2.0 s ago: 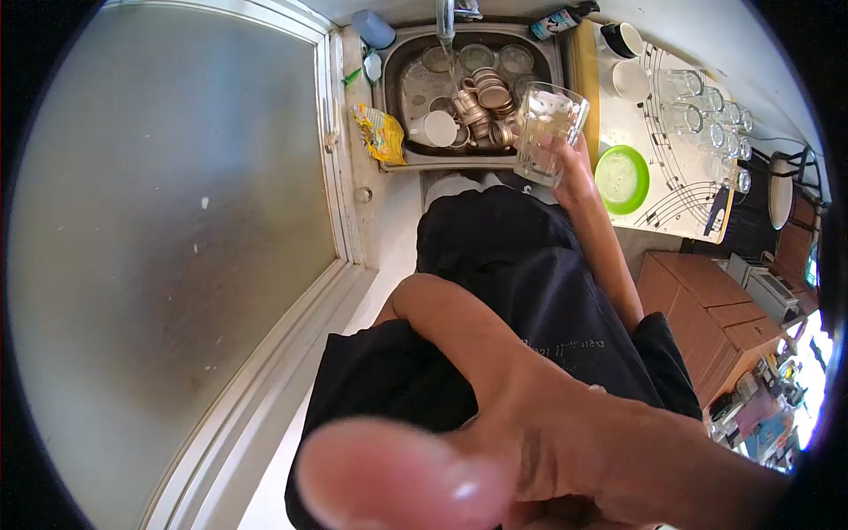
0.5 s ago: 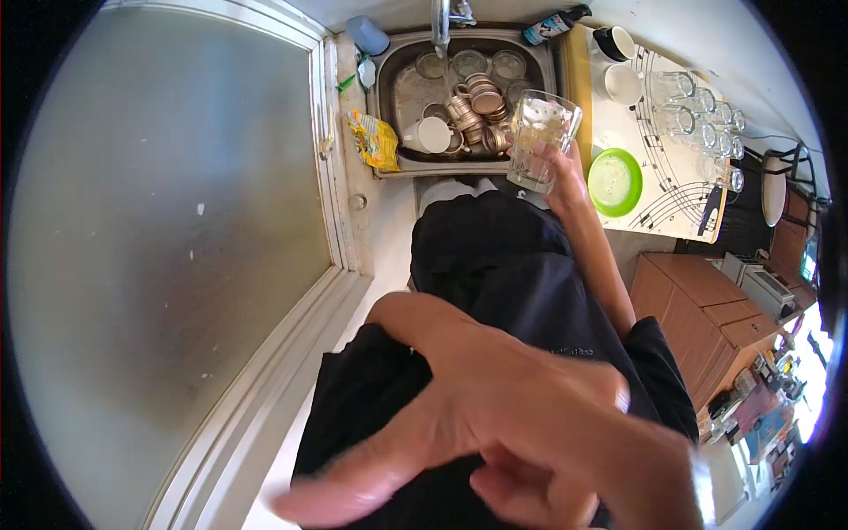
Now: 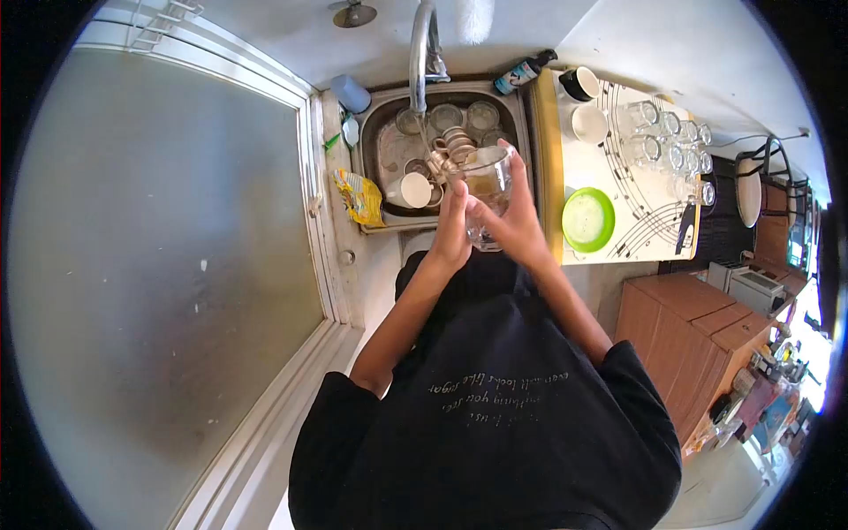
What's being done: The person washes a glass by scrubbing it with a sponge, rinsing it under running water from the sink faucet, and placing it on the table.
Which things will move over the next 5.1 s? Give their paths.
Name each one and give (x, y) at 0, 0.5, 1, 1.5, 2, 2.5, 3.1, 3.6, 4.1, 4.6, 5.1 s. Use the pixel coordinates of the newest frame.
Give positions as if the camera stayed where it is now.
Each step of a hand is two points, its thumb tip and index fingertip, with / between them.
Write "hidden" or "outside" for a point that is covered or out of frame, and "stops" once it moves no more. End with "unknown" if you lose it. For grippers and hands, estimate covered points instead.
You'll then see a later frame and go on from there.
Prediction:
clear drinking glass: (488, 195) (479, 180) (506, 188) (522, 189) (519, 234) (513, 241) (497, 221) (513, 174) (482, 156) (492, 172) (520, 182)
yellow and green sponge: (489, 189) (475, 189) (529, 173) (533, 179) (532, 225) (527, 232) (513, 215) (526, 176) (483, 184) (491, 209) (497, 206)
left hand: (448, 178)/(472, 162) (433, 149)/(501, 159) (476, 139)/(538, 154) (486, 149)/(511, 153) (465, 99)/(427, 81) (465, 84)/(435, 76) (480, 103)/(443, 73) (499, 151)/(524, 161) (461, 132)/(505, 153) (463, 140)/(512, 163) (489, 140)/(535, 164)
right hand: (468, 199)/(505, 143) (475, 247)/(458, 219) (518, 200)/(534, 156) (504, 194)/(525, 166) (509, 241)/(520, 214) (503, 247)/(520, 221) (486, 225)/(505, 198) (505, 176)/(529, 167) (461, 227)/(470, 198) (489, 240)/(478, 226) (528, 243)/(510, 230)

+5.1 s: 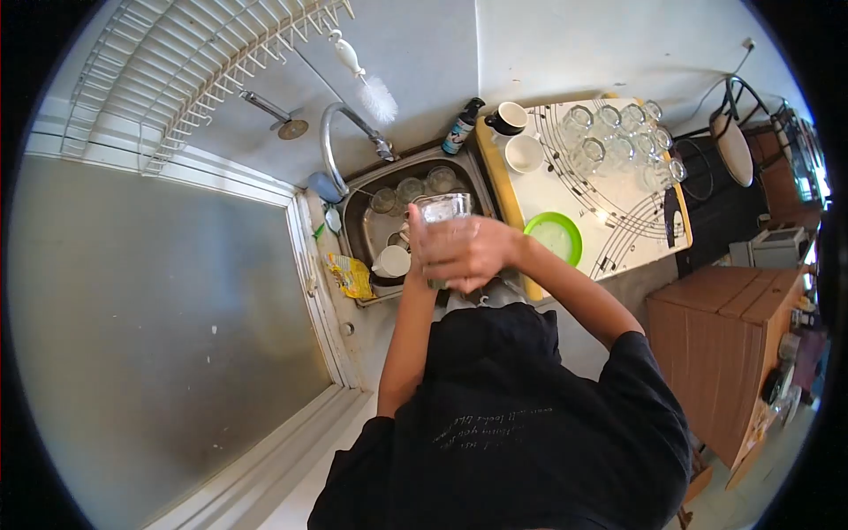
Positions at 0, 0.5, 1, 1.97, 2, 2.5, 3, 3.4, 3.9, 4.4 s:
clear drinking glass: (445, 228) (444, 221) (414, 210) (396, 233) (395, 234) (426, 232) (460, 225) (471, 211) (448, 214) (411, 215)
yellow and green sponge: (417, 253) (412, 248) (407, 242) (384, 208) (386, 207) hidden hidden hidden hidden (379, 178)
left hand: (408, 201)/(453, 208) (403, 198)/(446, 186) (374, 184)/(429, 186) (363, 192)/(419, 205) (365, 195)/(422, 209) (379, 186)/(431, 191) (422, 195)/(454, 172) (421, 170)/(466, 172) (402, 185)/(453, 186) (380, 186)/(431, 193)
right hand: (452, 278)/(432, 271) (450, 239)/(427, 227) (416, 248)/(399, 243) (396, 231)/(372, 221) (400, 220)/(376, 208) (427, 242)/(405, 219) (464, 245)/(451, 227) (454, 216)/(458, 211) (385, 193)/(406, 185) (370, 196)/(361, 173)

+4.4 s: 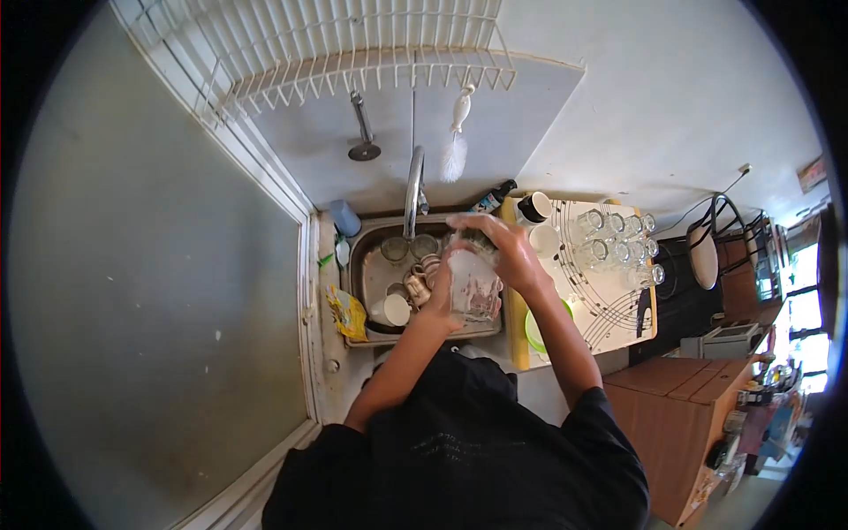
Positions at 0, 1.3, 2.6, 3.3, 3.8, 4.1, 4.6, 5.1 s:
clear drinking glass: (472, 276) (476, 273) (453, 274) (472, 302) (486, 320) (495, 319) (505, 317) (490, 308)
yellow and green sponge: (477, 238) hidden (457, 287) (550, 318) (546, 318) stops
left hand: (449, 242)/(494, 262) (458, 251)/(472, 243) (425, 268)/(465, 249) (477, 294)/(478, 284) (490, 311)/(490, 303) (497, 309)/(499, 303) (504, 307)/(510, 302) (490, 298)/(498, 294)
right hand: (461, 251)/(462, 229) (487, 282)/(493, 246) (450, 316)/(439, 289) (545, 325)/(544, 307) (546, 326)/(549, 302) (555, 328)/(549, 309) (536, 338)/(536, 316) (544, 317)/(547, 308)

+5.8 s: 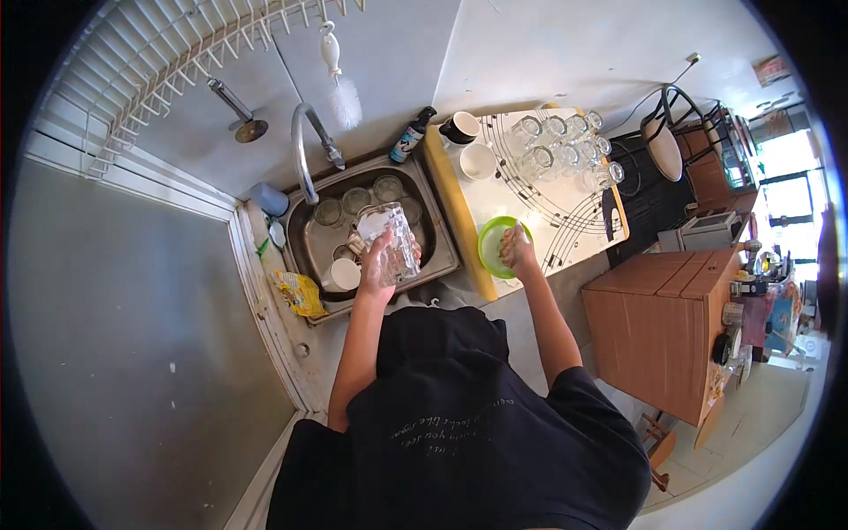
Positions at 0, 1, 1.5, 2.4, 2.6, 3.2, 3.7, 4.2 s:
clear drinking glass: (390, 242) (387, 241) (396, 225) (405, 199) (405, 202) (367, 193) (366, 228) (371, 190)
yellow and green sponge: (510, 245) (495, 224) (403, 226) (414, 143) (423, 176) hidden hidden hidden
left hand: (387, 231)/(401, 225) (387, 224)/(398, 225) (354, 203)/(400, 191) (427, 219)/(404, 173) (453, 241)/(413, 179) (393, 195)/(347, 177) (372, 262)/(390, 203) (416, 207)/(383, 163)
right hand: (518, 220)/(505, 234) (512, 204)/(491, 197) (405, 262)/(387, 243) (404, 165)/(398, 108) (421, 184)/(402, 152) (327, 173)/(363, 185) (356, 231)/(374, 205) (336, 164)/(366, 168)

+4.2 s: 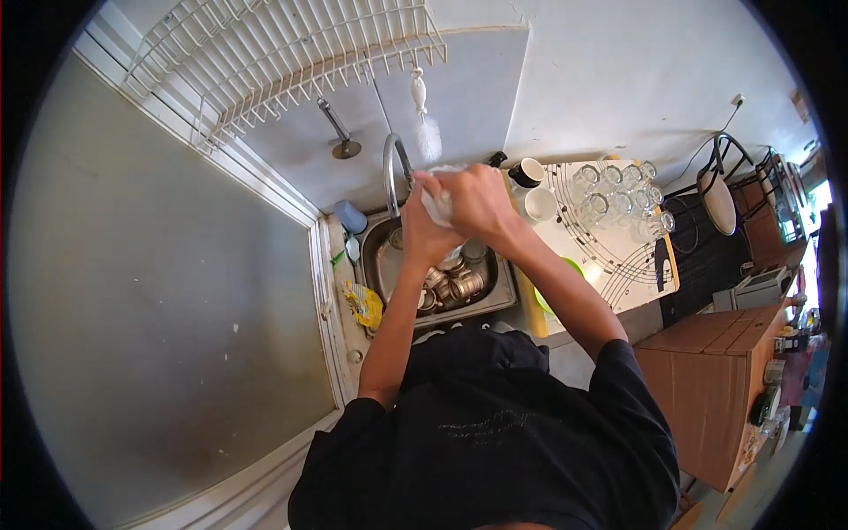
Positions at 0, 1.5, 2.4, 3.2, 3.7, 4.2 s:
clear drinking glass: (445, 209) (459, 212) (410, 212) (449, 233) (462, 239) (473, 213)
yellow and green sponge: hidden (486, 156) (408, 188) (446, 183) (465, 192) (481, 174)
left hand: (480, 227)/(457, 189) (434, 213)/(481, 198) (386, 221)/(414, 186) (475, 275)/(431, 196) (467, 266)/(481, 227) (490, 252)/(459, 198)
right hand: (420, 179)/(443, 189) (458, 144)/(477, 172) (405, 220)/(396, 168) (496, 168)/(435, 142) (469, 244)/(445, 185) (481, 217)/(455, 166)

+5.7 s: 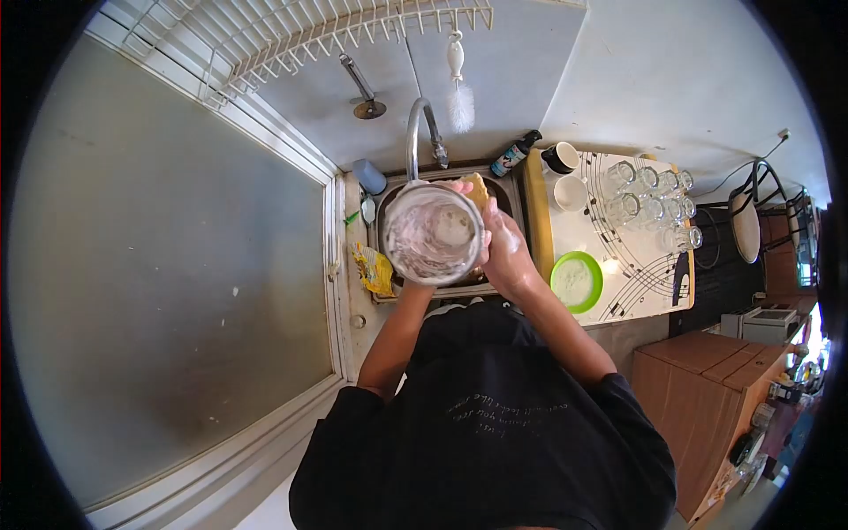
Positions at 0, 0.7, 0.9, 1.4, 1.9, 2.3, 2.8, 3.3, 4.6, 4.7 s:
clear drinking glass: (435, 235) (444, 244) (464, 249) (467, 217) (459, 189) (483, 176) (496, 146) (474, 160) (459, 183) (457, 183)
yellow and green sponge: (474, 192) (468, 198) (510, 204) (470, 223) hidden hidden hidden (548, 125) (472, 201) (462, 199)
left hand: (487, 237)/(455, 183) (468, 252)/(442, 200) (474, 259)/(449, 203) (429, 212)/(465, 178) (441, 171)/(481, 159) (459, 158)/(489, 137) (479, 136)/(497, 111) (513, 178)/(491, 138) (408, 138)/(483, 135) (395, 143)/(471, 136)
right hand: (489, 203)/(459, 211) (494, 201)/(459, 209) (551, 194)/(521, 187) (482, 240)/(470, 222) (461, 174)/(436, 158) (470, 187)/(459, 168) (505, 135)/(478, 122) (547, 130)/(546, 115) (488, 235)/(466, 206) (478, 224)/(463, 182)

